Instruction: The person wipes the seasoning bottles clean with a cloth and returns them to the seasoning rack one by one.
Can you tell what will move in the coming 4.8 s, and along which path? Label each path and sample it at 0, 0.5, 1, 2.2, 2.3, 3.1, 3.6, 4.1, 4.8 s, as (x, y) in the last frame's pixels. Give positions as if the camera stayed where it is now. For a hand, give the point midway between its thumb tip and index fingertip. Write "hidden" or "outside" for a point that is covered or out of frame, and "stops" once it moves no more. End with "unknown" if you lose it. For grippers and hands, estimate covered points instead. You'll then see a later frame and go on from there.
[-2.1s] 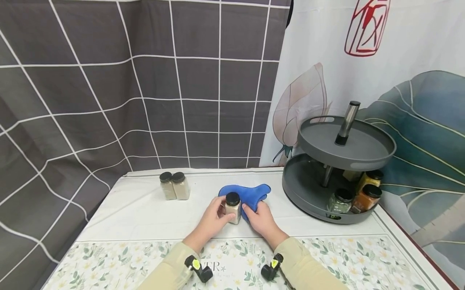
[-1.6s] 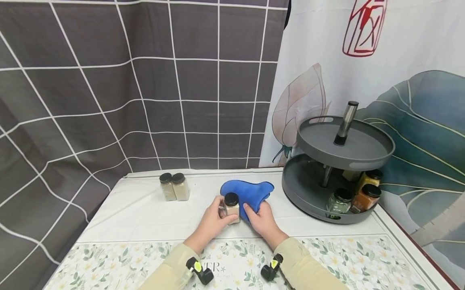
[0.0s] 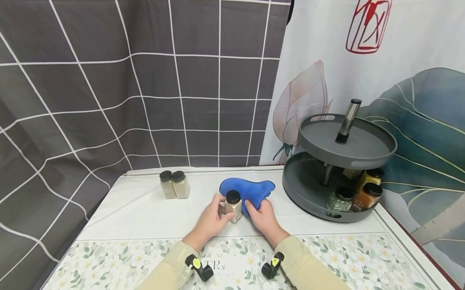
blue cleaning cloth: (249, 192) (249, 193) (251, 193) (253, 194) (252, 195) (252, 196) (252, 193) (241, 198) (264, 162)
black-capped bottle of cream seasoning: (233, 206) (233, 206) (234, 205) (235, 205) (234, 206) (233, 205) (234, 204) (212, 188) (205, 168)
left hand: (233, 207) (236, 204) (236, 206) (235, 208) (235, 209) (236, 204) (238, 205) (217, 187) (207, 163)
right hand: (249, 201) (248, 200) (248, 200) (249, 200) (248, 199) (247, 200) (249, 198) (240, 194) (250, 174)

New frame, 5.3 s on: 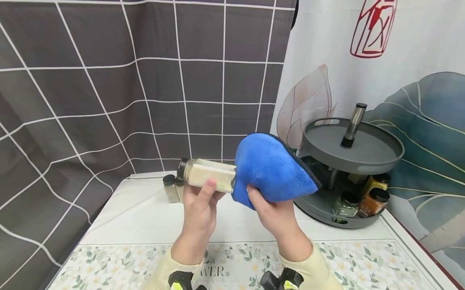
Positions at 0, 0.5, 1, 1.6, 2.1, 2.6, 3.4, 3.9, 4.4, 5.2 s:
blue cleaning cloth: (272, 169) (268, 173) (254, 184) (264, 182) (259, 187) (268, 184) (265, 195) (264, 201) (262, 181) (244, 210)
black-capped bottle of cream seasoning: (208, 175) (207, 177) (210, 172) (222, 192) (222, 193) (228, 191) (230, 192) (238, 213) (233, 185) (234, 184)
left hand: (211, 170) (214, 174) (216, 171) (229, 193) (232, 196) (237, 196) (237, 195) (245, 210) (237, 181) (237, 182)
right hand: (255, 181) (257, 181) (259, 181) (259, 181) (257, 187) (266, 183) unknown

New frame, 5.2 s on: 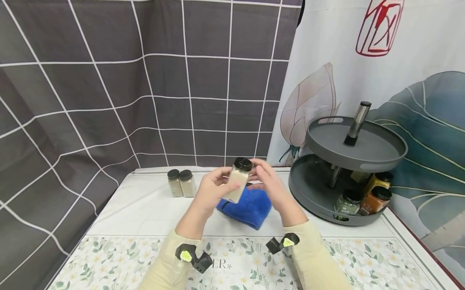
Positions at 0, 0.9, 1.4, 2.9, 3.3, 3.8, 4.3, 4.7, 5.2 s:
blue cleaning cloth: (248, 207) (248, 207) (248, 207) (248, 207) (242, 202) (245, 196) (263, 182) (252, 192) (247, 191)
black-capped bottle of cream seasoning: (238, 180) (299, 171) (310, 184) (333, 205) (338, 200) stops
black-capped bottle of olive-tan seasoning: (174, 184) (174, 184) (174, 184) (174, 184) (174, 184) (156, 174) (222, 189) (232, 205) (232, 204)
left hand: (241, 177) (218, 173) (165, 161) (169, 181) (174, 184) (159, 174) (223, 189) (236, 206) (238, 206)
right hand: (249, 166) (297, 166) (311, 177) (311, 182) (251, 205) (246, 204) (275, 183) (257, 196) (251, 199)

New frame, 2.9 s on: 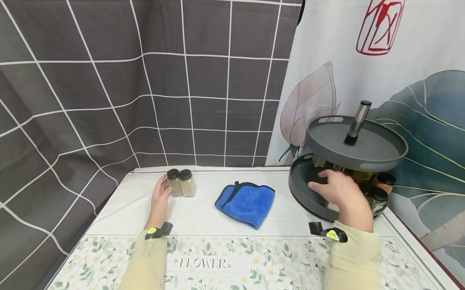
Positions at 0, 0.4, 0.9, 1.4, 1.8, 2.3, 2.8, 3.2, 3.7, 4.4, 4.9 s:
blue cleaning cloth: (246, 203) (241, 201) (244, 196) (263, 181) (251, 192) (247, 190) stops
black-capped bottle of olive-tan seasoning: (174, 183) (173, 184) (155, 174) (221, 189) (232, 205) stops
left hand: (169, 181) (173, 183) (159, 173) (222, 189) (236, 205) stops
right hand: (311, 181) (250, 204) (246, 203) (275, 182) (256, 196) (251, 199) stops

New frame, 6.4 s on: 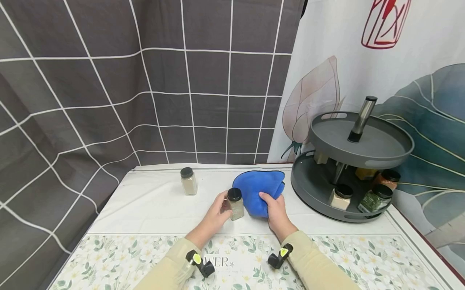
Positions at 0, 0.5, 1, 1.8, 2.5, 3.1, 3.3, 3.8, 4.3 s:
blue cleaning cloth: (257, 189) (252, 193) (253, 193) (252, 194) (254, 189) (252, 191) (253, 193) (256, 190) (270, 187)
right hand: (265, 191) (261, 199) (258, 197) (256, 197) (255, 194) (255, 194) (256, 195) (267, 190) (281, 188)

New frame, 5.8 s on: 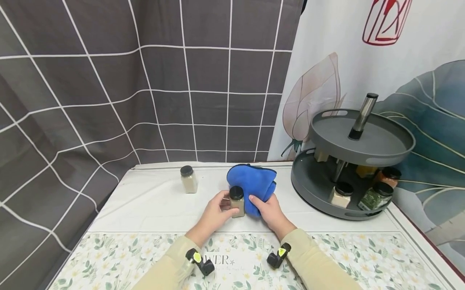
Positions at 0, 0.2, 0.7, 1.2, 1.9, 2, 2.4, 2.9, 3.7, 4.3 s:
blue cleaning cloth: (252, 184) (251, 191) (253, 191) (253, 191) (249, 187) (251, 191) (251, 191) (252, 191) (250, 189) (268, 186)
right hand: (255, 192) (255, 194) (254, 194) (254, 193) (253, 194) (254, 194) (254, 194) (254, 196) (254, 193) (277, 187)

